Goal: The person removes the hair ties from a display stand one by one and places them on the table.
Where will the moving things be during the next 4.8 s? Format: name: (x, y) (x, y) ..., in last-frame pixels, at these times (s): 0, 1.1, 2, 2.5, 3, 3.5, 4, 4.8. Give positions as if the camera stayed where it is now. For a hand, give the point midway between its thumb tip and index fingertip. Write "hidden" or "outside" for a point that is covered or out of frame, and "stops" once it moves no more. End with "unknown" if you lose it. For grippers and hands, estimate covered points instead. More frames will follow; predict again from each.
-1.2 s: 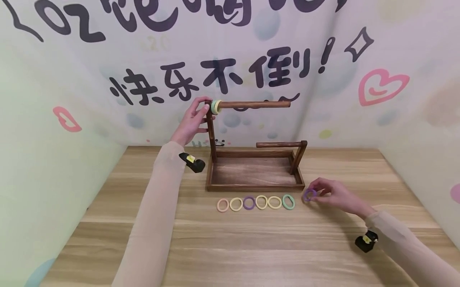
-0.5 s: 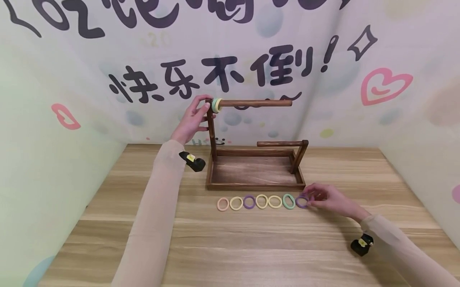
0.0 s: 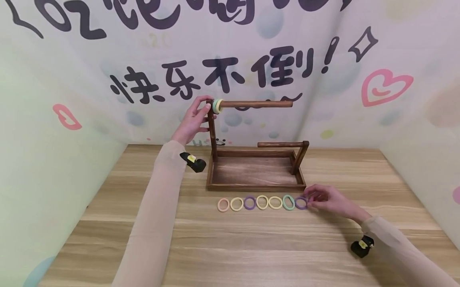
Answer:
pale yellow hair tie: (219, 106) (219, 106) (219, 106) (219, 106) (219, 106) (220, 104) (219, 104) (230, 103)
right hand: (305, 200) (295, 177) (265, 131) (242, 112) (226, 105) (218, 103) (218, 103) (227, 103)

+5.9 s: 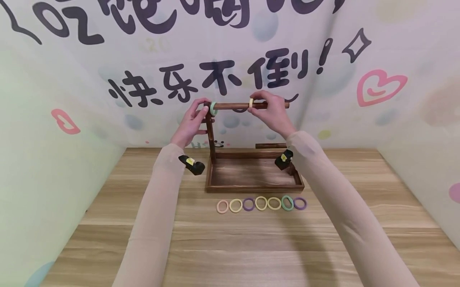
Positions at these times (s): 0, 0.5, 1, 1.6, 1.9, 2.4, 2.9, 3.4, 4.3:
pale yellow hair tie: (251, 104) (264, 102) (274, 102) (284, 103) (289, 103) (297, 107) (301, 117) (306, 129) (319, 146)
right hand: (249, 104) (261, 103) (271, 102) (282, 102) (286, 104) (294, 107) (297, 117) (302, 129) (320, 146)

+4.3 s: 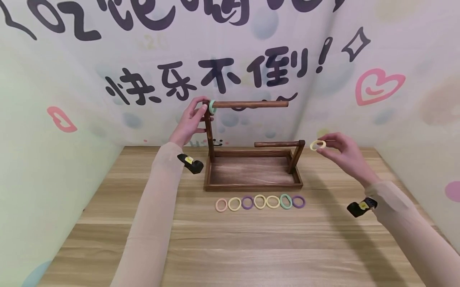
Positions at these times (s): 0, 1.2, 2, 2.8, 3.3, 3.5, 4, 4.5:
pale yellow hair tie: (318, 145) (314, 180) (313, 194) (312, 199) stops
right hand: (318, 145) (314, 179) (313, 194) (311, 200) (311, 195) (310, 192) (310, 181) (313, 164)

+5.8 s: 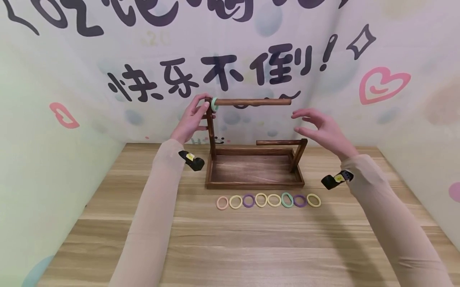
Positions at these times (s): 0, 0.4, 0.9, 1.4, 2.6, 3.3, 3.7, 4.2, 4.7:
mint green hair tie: (214, 104) (214, 104) (214, 104) (214, 104) (214, 104) (215, 104) (216, 103) (226, 100) (234, 101)
right hand: (292, 124) (278, 116) (258, 106) (232, 103) (214, 104) (214, 103) (216, 102) (224, 100) (232, 101)

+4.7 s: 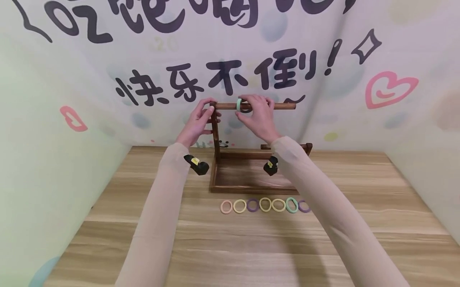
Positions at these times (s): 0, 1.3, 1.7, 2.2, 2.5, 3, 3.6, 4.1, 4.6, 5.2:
mint green hair tie: (239, 105) (272, 104) (280, 105) (292, 105) (299, 108) (311, 122) (314, 138) (307, 148) (288, 171) (273, 188)
right hand: (237, 104) (269, 104) (277, 105) (288, 105) (296, 108) (310, 122) (312, 137) (304, 148) (286, 172) (270, 190)

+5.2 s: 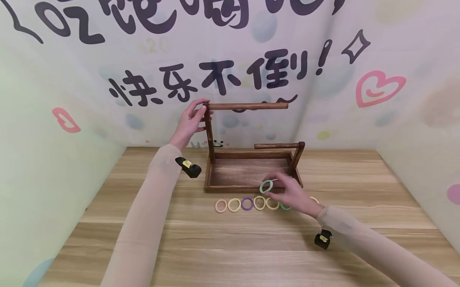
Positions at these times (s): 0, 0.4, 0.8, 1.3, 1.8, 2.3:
mint green hair tie: (267, 187) (253, 201) (236, 210) (221, 217) stops
left hand: (207, 104) (206, 103) (203, 103) (193, 111) (188, 129) (184, 142)
right hand: (264, 189) (252, 202) (235, 212) (219, 218) (218, 221) (239, 203)

